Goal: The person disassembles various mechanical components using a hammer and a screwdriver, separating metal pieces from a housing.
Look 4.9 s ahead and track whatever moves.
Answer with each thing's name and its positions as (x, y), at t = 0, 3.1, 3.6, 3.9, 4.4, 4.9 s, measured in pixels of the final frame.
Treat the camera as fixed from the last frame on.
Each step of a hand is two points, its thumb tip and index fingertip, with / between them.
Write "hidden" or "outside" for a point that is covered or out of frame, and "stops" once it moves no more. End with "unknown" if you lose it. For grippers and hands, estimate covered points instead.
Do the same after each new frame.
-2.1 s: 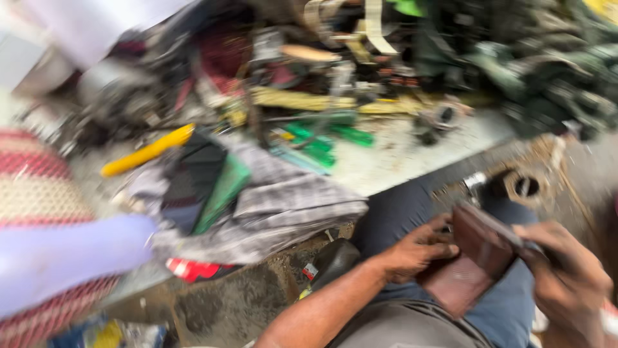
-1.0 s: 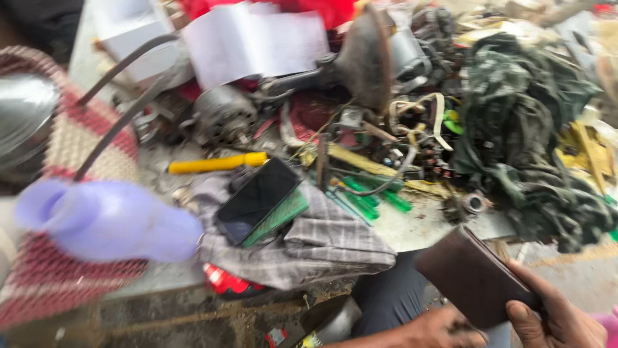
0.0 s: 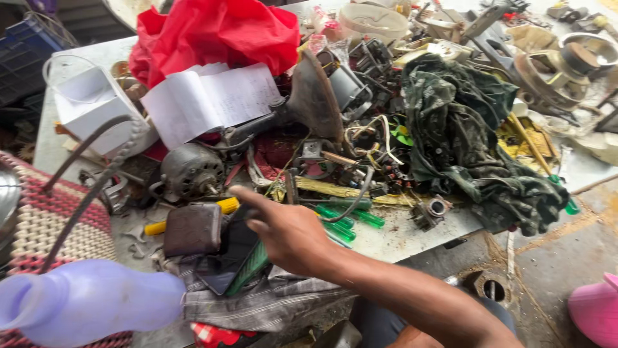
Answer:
dark green patterned cloth: (468, 135) (330, 92) (252, 68) (200, 52) (242, 93) (242, 93)
right hand: (257, 229)/(243, 192) (317, 49)/(326, 40) unknown

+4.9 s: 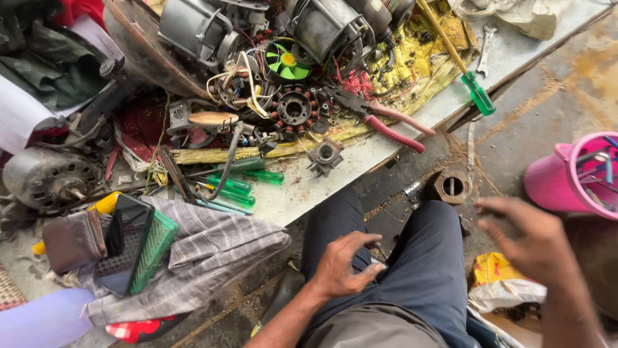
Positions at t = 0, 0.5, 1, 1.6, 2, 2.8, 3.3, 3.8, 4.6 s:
small metal carburetor housing: (325, 157) (325, 157) (324, 158) (342, 194) (348, 206) (361, 210) (366, 221) (349, 216) (367, 242)
left hand: (380, 267)/(378, 240) (344, 191)/(319, 167) (341, 171)/(307, 144) (356, 199)/(334, 174) (363, 212)/(343, 182) (351, 214)/(357, 190) (356, 216)/(369, 210) (342, 204)/(352, 210) (362, 224)/(371, 231)
right hand: (477, 225)/(478, 201) (439, 233)/(437, 216) (421, 240)/(417, 224) (410, 248)/(407, 232) (406, 252)/(401, 236) (405, 257)/(402, 240) (459, 324)/(467, 296) unknown

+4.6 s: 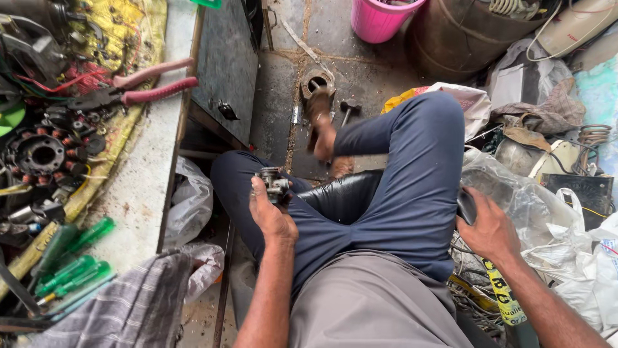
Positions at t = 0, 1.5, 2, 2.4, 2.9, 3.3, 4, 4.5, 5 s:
small metal carburetor housing: (273, 186) (358, 61) (353, 72) (360, 89) (331, 47) (330, 42) (324, 50) (325, 50) (320, 40)
left hand: (252, 178)/(270, 174) (344, 110)/(330, 97) (345, 109)/(338, 111) (351, 134)/(346, 133) (313, 94)/(307, 74) (311, 87)/(310, 69) (315, 86)/(303, 80) (318, 89)/(304, 75) (333, 119)/(327, 116)
right hand: (452, 215)/(467, 185) (375, 58)/(382, 43) (368, 59)/(372, 42) (370, 34)/(376, 20) (380, 38)/(386, 30) (378, 43)/(382, 34) (374, 44)/(378, 36) (373, 47)/(376, 38) (368, 50)/(372, 41)

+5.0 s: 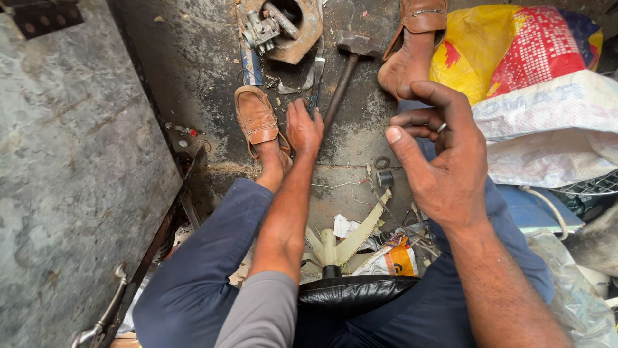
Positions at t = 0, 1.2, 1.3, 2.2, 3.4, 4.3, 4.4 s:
steel chisel with blue paint: (316, 89) (367, 163) (365, 171) (378, 183) outside outside outside
metal-handled hammer: (344, 77) (406, 59) (402, 61) (498, 150) (503, 126) (503, 117) (502, 116)
left hand: (315, 110)/(304, 106) (366, 183)/(373, 160) (375, 192)/(374, 170) (403, 200)/(398, 191) outside outside outside
right hand: (394, 134)/(416, 91) (389, 88)/(392, 74) (398, 80)/(405, 55) (489, 175)/(482, 159) (517, 163)/(496, 150) (509, 159)/(495, 145) (506, 161)/(494, 147)

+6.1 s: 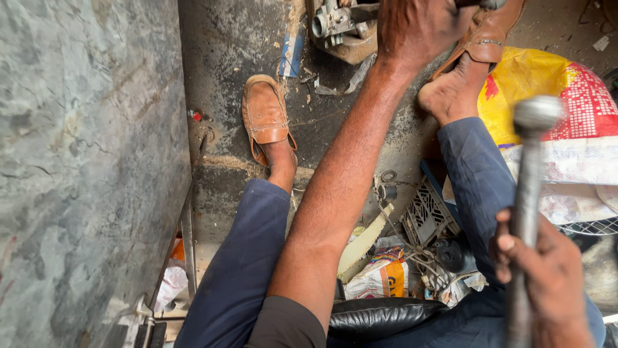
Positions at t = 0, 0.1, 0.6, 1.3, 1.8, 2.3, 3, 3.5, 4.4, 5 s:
small metal carburetor housing: (332, 22) (332, 22) (332, 22) (332, 22) (332, 22) (332, 22) (332, 22) (317, 39) (326, 41) (336, 34)
steel chisel with blue paint: (415, 7) (422, 6) (394, 40) (401, 41) (397, 40) (447, 92) (432, 106) (449, 106) (426, 111) (420, 114)
metal-handled hammer: (527, 198) (565, 228) (557, 163) (581, 157) (475, 109) (530, 116) (484, 119) (502, 119) (476, 125) (468, 121)
left hand: (475, 2)/(450, 1) (473, 7)/(452, 3) (446, 16)/(423, 29) (451, 40)/(423, 39) (448, 27)/(423, 39) (488, 89)/(485, 81) (446, 137)/(474, 86) (334, 44)/(286, 43) (325, 67)/(313, 48) (343, 58)/(314, 24)
right hand: (503, 240)/(501, 218) (513, 245)/(525, 223) (557, 197)/(512, 193) (524, 154)/(507, 170) (489, 151)/(481, 166) (508, 136)/(496, 136) (465, 131)/(464, 135) (479, 138)/(480, 132) (455, 140)/(456, 130) (445, 144)/(448, 132)

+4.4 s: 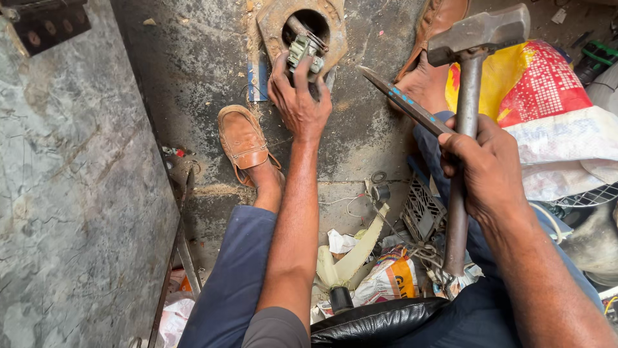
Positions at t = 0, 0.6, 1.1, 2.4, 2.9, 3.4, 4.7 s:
small metal carburetor housing: (305, 53) (316, 44) (316, 35) stops
steel chisel with blue paint: (415, 111) (408, 114) (417, 111) (383, 75) (383, 61) (386, 57) (428, 124)
metal-handled hammer: (466, 121) (457, 118) (460, 116) (481, 112) (469, 144) (543, 179) (489, 122)
left hand: (318, 74)/(302, 58) (335, 64)/(302, 35) (441, 113)/(432, 81) (421, 64)/(396, 84) (423, 51)/(398, 66) (426, 51)/(397, 60) (448, 133)/(471, 82)
right hand: (445, 138)/(448, 128) (435, 142)/(439, 131) (437, 142)/(440, 132) (464, 135)/(460, 140) (461, 161)/(455, 165) (485, 175)/(485, 163) (474, 129)/(473, 140)

